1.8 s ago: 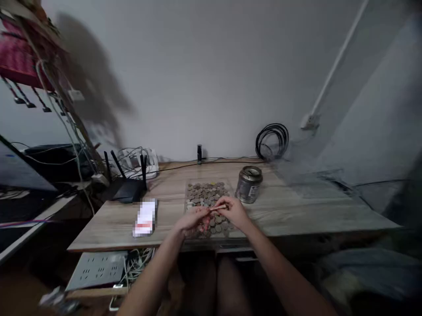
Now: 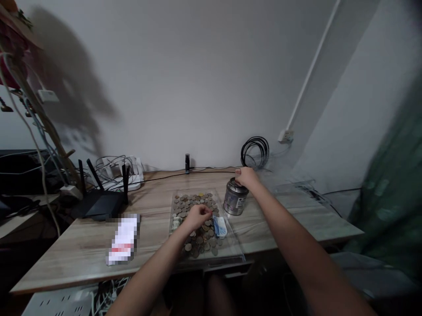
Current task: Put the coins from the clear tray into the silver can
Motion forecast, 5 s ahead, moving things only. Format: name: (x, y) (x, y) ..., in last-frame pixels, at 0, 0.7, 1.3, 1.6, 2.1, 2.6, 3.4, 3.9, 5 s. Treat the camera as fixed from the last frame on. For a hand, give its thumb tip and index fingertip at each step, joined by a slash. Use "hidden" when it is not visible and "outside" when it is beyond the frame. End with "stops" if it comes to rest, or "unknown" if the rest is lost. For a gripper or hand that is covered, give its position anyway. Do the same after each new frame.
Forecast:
blue and white banknote: (220, 226) (220, 226) (220, 226) (220, 226) (214, 217) (195, 216) (194, 212) (195, 214) (219, 201)
left hand: (212, 214)/(212, 216) (212, 214)/(212, 217) (208, 235)/(205, 227) (207, 241)/(203, 226) (204, 230)/(202, 225) (198, 215)/(198, 217) (197, 214)/(199, 213) (198, 218)/(197, 226) (205, 219)/(206, 228)

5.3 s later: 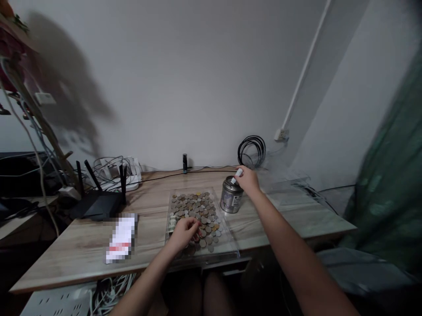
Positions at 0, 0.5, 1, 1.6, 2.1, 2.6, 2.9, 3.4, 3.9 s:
pale green banknote: (172, 223) (172, 223) (172, 223) (172, 223) (172, 223) (172, 222) (172, 217) (193, 211) (201, 210)
left hand: (202, 222)/(201, 227) (201, 222)/(199, 227) (202, 224)/(199, 228) (199, 222)/(198, 228) (195, 221)/(196, 228) (166, 220)/(170, 209) (166, 217)/(168, 210) (193, 212)/(192, 217) (197, 213)/(201, 216)
right hand: (237, 175)/(236, 168) (237, 179)/(236, 166) (236, 179)/(233, 168) (235, 173)/(237, 181) (238, 178)/(236, 180) (187, 222)/(185, 220) (173, 228)/(175, 218) (195, 210)/(197, 208) (201, 210)/(205, 212)

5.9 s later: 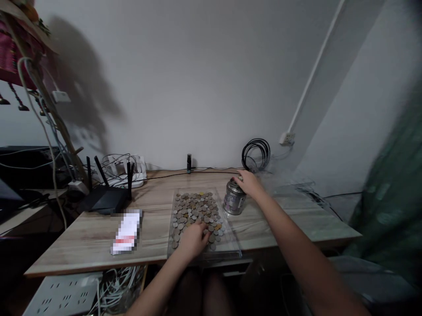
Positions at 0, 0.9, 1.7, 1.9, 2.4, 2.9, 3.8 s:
small metal coin: hidden hidden (191, 207) (211, 185) (229, 182) hidden hidden
left hand: (209, 232)/(209, 231) (205, 231)/(207, 232) (189, 211)/(193, 208) (194, 218)/(197, 211) (190, 215)/(195, 213) (194, 213)/(201, 214) (201, 231)/(199, 217)
right hand: (235, 178)/(236, 174) (198, 219)/(195, 209) (192, 208)/(192, 209) (213, 186)/(211, 185) (227, 184)/(225, 182) (226, 186)/(223, 185) (204, 227)/(202, 213)

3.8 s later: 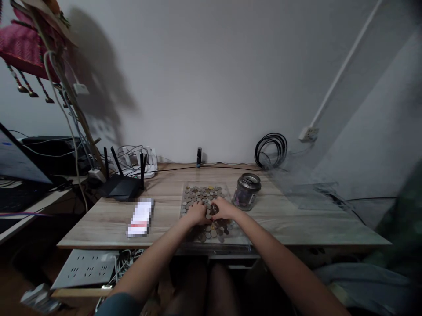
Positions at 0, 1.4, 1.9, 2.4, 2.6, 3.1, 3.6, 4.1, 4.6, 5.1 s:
handful of coins: hidden hidden (197, 211) (198, 211) (199, 208) (204, 189) (203, 191) (202, 189) (204, 192) (204, 193)
right hand: (213, 220)/(212, 206) (205, 201)/(205, 205) (237, 180)/(236, 183) (247, 178)/(250, 176) (244, 173)/(246, 174) (210, 184)/(208, 186) (210, 186)/(209, 189) (240, 174)/(239, 172) (243, 173)/(241, 172) (215, 183)/(212, 183)

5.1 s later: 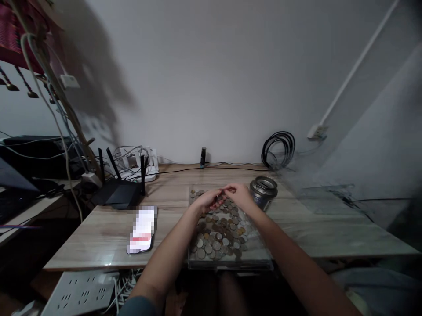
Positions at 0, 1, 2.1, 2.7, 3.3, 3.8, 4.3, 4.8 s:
left hand: (223, 191)/(224, 198) (223, 194)/(222, 199) (224, 196)/(225, 198) (219, 194)/(222, 190) (216, 184)/(229, 191) (210, 184)/(214, 185) (194, 180)/(198, 181) (199, 183)/(202, 183)
right hand: (227, 190)/(223, 189) (224, 193)/(219, 193) (223, 196)/(221, 197) (264, 181)/(267, 181) (227, 194)/(225, 194) (265, 181)/(266, 182) (201, 219)/(200, 196) (205, 231)/(201, 221)

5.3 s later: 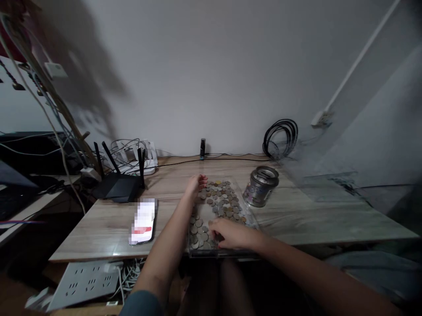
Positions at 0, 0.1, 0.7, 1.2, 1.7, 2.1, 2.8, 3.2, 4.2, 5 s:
silver coin: hidden hidden hidden (214, 188) (230, 172) (266, 170) hidden hidden hidden hidden
left hand: (202, 177)/(204, 176) (202, 177)/(205, 176) (211, 182)/(218, 184) (214, 183)/(222, 189) (215, 184)/(220, 189) (219, 187)/(222, 189) (219, 185)/(223, 189) (219, 186)/(225, 190) (217, 188)/(221, 185) (216, 182)/(224, 185)
right hand: (220, 244)/(214, 240) (223, 246)/(216, 241) (216, 202)/(215, 201) (217, 188)/(212, 186) (233, 170)/(234, 172) (267, 169)/(267, 170) (228, 181)/(226, 182) (269, 171)/(267, 171) (268, 171)/(267, 169) (242, 174)/(240, 173)

